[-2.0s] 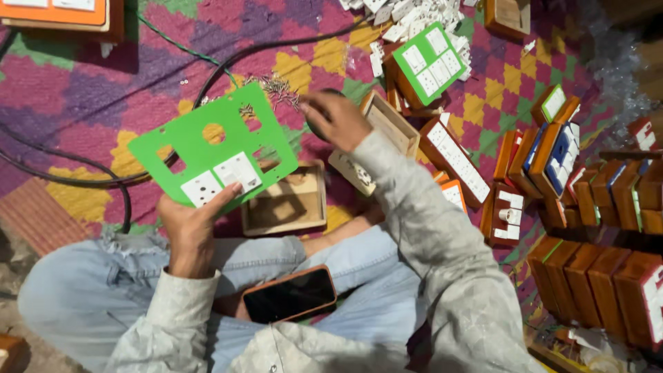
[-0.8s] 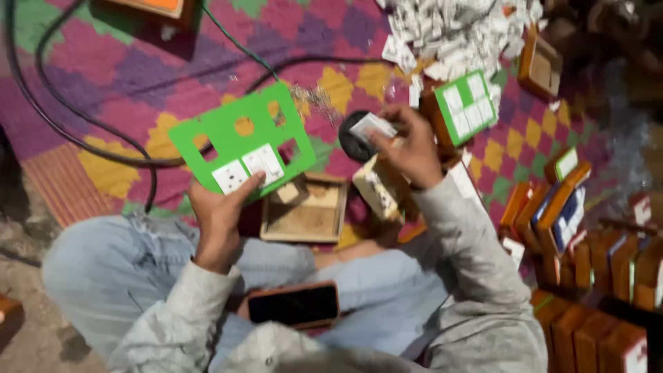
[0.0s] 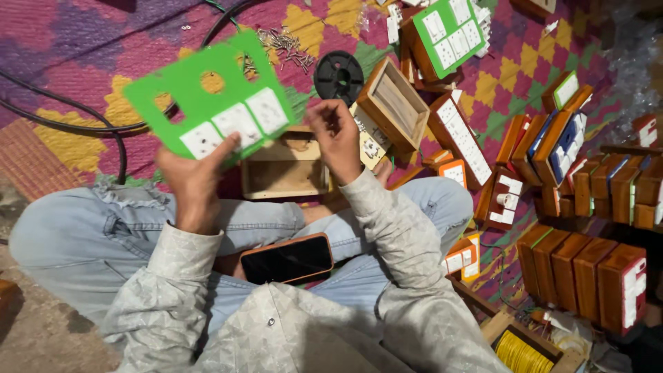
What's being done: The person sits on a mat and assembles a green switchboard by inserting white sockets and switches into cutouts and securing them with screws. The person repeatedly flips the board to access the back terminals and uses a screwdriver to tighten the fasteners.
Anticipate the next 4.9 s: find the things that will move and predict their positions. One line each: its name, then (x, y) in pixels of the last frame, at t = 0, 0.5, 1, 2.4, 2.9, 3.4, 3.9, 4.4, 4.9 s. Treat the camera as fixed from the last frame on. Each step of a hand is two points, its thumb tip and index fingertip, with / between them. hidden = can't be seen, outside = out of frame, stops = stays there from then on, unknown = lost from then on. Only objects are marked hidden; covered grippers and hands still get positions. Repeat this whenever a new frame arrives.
green switchboard panel: (212, 102) (140, 84) (165, 83) (210, 89) (207, 90) (224, 94) (246, 121) (263, 158) (121, 151)
white five-pin socket: (267, 111) (200, 77) (224, 81) (264, 99) (263, 101) (277, 105) (288, 130) (294, 148) (70, 116)
left hand: (231, 135)/(204, 117) (178, 116)/(150, 109) (200, 116)/(171, 103) (230, 127)/(211, 113) (227, 130)/(212, 112) (256, 141)/(179, 92) (284, 175)/(279, 119) (300, 192)/(279, 136) (54, 166)/(91, 105)
right hand: (305, 116)/(312, 113) (269, 71)/(268, 61) (274, 63)/(278, 59) (268, 85)/(274, 58) (291, 90)/(285, 75) (302, 95)/(296, 79) (308, 120)/(299, 108) (312, 125)/(299, 124) (258, 96)/(257, 92)

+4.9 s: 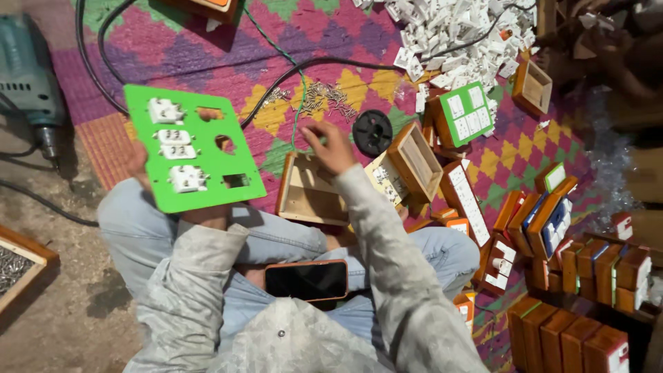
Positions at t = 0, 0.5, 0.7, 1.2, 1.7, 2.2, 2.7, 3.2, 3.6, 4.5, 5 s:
green switchboard panel: (194, 148) (230, 144) (239, 144) (254, 150) (257, 155) (290, 154) (326, 115) (301, 104) (307, 102) (310, 106) (301, 105)
white five-pin socket: (166, 111) (212, 107) (225, 107) (251, 115) (262, 119) (294, 115) (326, 78) (302, 76) (306, 71) (307, 73) (303, 76)
left hand: (142, 148)/(182, 106) (188, 145)/(225, 110) (198, 142)/(239, 111) (215, 139)/(254, 124) (226, 146)/(262, 133) (275, 139)/(301, 125) (311, 93)/(328, 82) (287, 95)/(307, 79) (287, 93)/(301, 71) (302, 109)/(292, 97) (284, 95)/(304, 71)
right hand: (303, 128)/(302, 125) (278, 107)/(283, 104) (283, 103)/(288, 100) (278, 134)/(281, 121) (278, 131)/(279, 121) (310, 126)/(312, 121) (345, 83)/(351, 77) (304, 67)/(309, 53) (306, 65)/(309, 52) (317, 73)/(325, 62) (312, 69)/(317, 57)

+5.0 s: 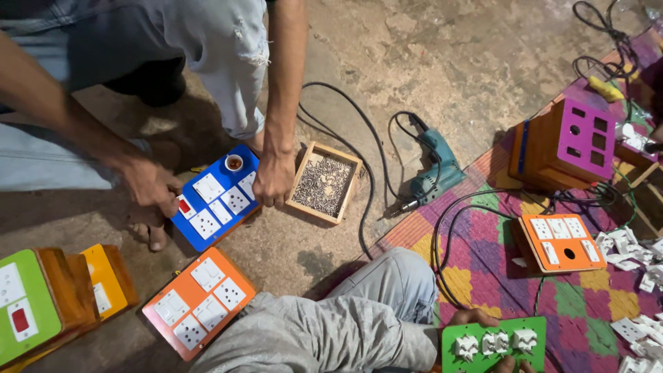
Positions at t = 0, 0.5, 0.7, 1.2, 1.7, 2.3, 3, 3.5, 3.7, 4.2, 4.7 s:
green switchboard panel: (494, 347) (509, 357) (464, 363) (454, 349) (420, 349) (437, 347) (445, 350) (444, 347) (444, 346) (444, 345) (436, 343)
white five-pin socket: (524, 340) (522, 356) (493, 370) (487, 366) (453, 348) (468, 343) (473, 341) (472, 341) (472, 338) (471, 336) (468, 341)
left hand: (494, 326)/(528, 338) outside/(501, 346) outside/(490, 345) outside/(493, 343) outside/(479, 329) (461, 366)/(477, 320) (470, 365)/(483, 316) (467, 362)/(484, 315) (468, 360)/(483, 314) (468, 356)/(481, 312) (463, 361)/(479, 315)
right hand: (522, 344)/(535, 344) (506, 362)/(517, 358) outside outside outside/(450, 367) (494, 369)/(510, 371) (487, 352)/(490, 358) (471, 357)/(473, 352) (467, 355)/(471, 351) (460, 348)/(463, 345) (469, 351)/(488, 359)

